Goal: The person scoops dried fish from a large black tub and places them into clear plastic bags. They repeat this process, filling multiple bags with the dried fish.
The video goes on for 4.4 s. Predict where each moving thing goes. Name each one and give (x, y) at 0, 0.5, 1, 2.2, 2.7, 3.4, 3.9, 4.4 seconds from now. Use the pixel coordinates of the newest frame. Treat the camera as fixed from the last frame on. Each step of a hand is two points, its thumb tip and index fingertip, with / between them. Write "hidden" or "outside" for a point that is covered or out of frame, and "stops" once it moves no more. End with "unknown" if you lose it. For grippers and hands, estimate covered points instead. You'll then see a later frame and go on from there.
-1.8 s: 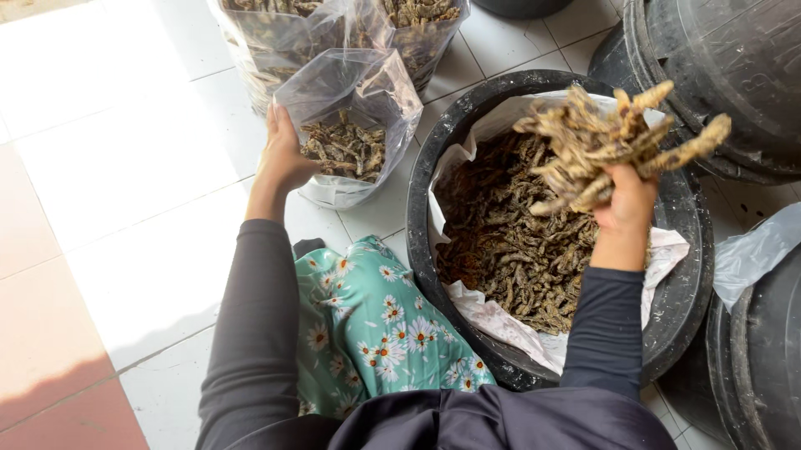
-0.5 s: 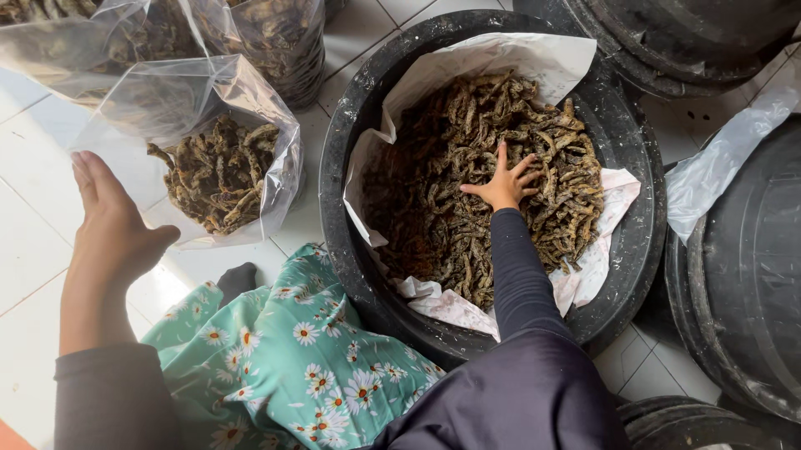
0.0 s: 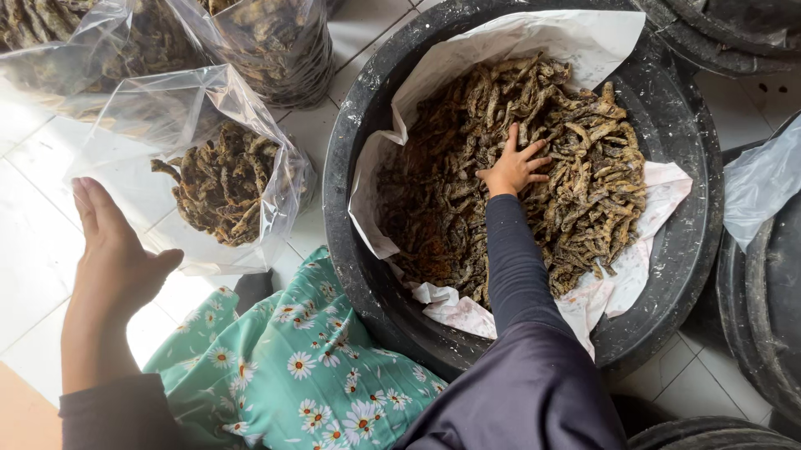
clear plastic bag partly filled with dried fish: (206, 172) (204, 171) (195, 167) (208, 166) (194, 165) (199, 169) (222, 156) (211, 182)
handful of dried fish: hidden (533, 154) (532, 171) hidden hidden hidden hidden hidden
handful of dried fish: hidden hidden hidden hidden (499, 206) (509, 230) (232, 143) hidden
left hand: (178, 254)/(74, 179) (177, 256)/(79, 182) (190, 233)/(72, 172) (191, 243)/(91, 169) (185, 236)/(74, 168) (184, 226)/(69, 160) (179, 208)/(91, 140) (173, 219)/(94, 163)
right hand: (478, 177)/(516, 127) (502, 176)/(523, 141) (516, 170)/(504, 152) (460, 219)/(501, 188) (461, 228)/(482, 200) (503, 208)/(509, 186) (224, 104)/(260, 72) (287, 87)/(308, 52)

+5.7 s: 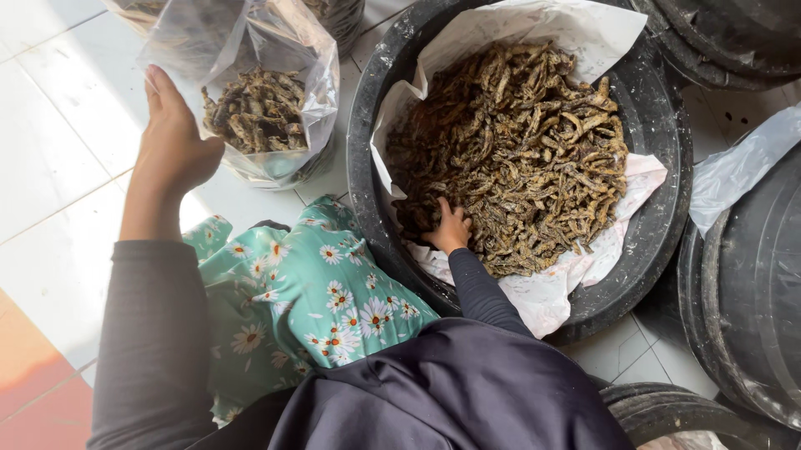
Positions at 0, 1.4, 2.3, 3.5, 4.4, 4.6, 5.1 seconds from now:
clear plastic bag partly filled with dried fish: (250, 100) (257, 85) (229, 98) (255, 86) (260, 93) (261, 91) (262, 103)
handful of dried fish: hidden hidden hidden (565, 205) (252, 90) hidden hidden
left hand: (215, 144)/(148, 71) (180, 107)/(148, 40) (132, 131)/(125, 137) (207, 111)/(161, 49) (210, 120)/(167, 45) (197, 97)/(146, 54) (180, 96)/(189, 114)
right hand: (426, 241)/(442, 199) (339, 56)/outside (567, 199)/(613, 184) (558, 204)/(588, 196) (258, 127)/(244, 52) (296, 44)/(334, 11) (342, 48)/(354, 75)

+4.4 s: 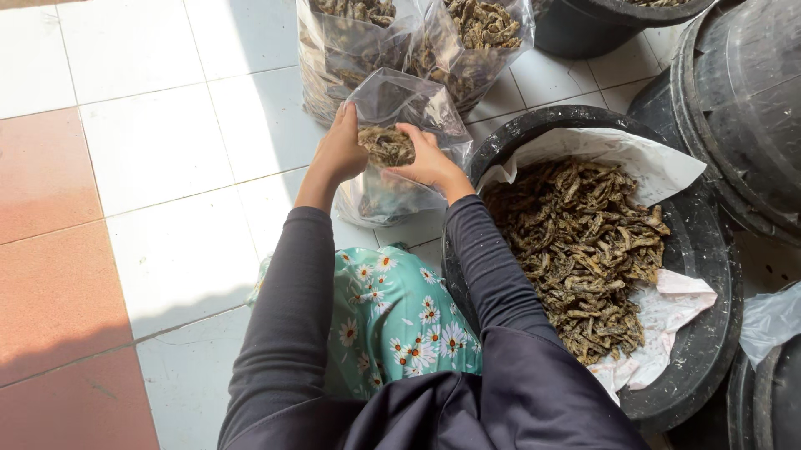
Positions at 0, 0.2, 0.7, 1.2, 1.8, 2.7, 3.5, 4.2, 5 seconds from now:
clear plastic bag partly filled with dried fish: (398, 148) (397, 147) (387, 155) (394, 135) (397, 154) (364, 137) (391, 146) (390, 147) (357, 140)
left hand: (355, 156)/(348, 98) (357, 137)/(335, 100) (338, 133)/(332, 147) (334, 111)/(329, 132) (332, 121)/(315, 142) (292, 140)/(267, 128) (351, 179)/(332, 121) (348, 177)/(324, 107) (299, 173)/(284, 179)
right hand: (381, 171)/(394, 117) (435, 123)/(465, 109) (458, 134)/(460, 155) (470, 105)/(469, 127) (504, 155)/(497, 163) (538, 289)/(585, 292) (594, 262)/(606, 231) (509, 216)/(529, 200) (565, 325)/(595, 342)

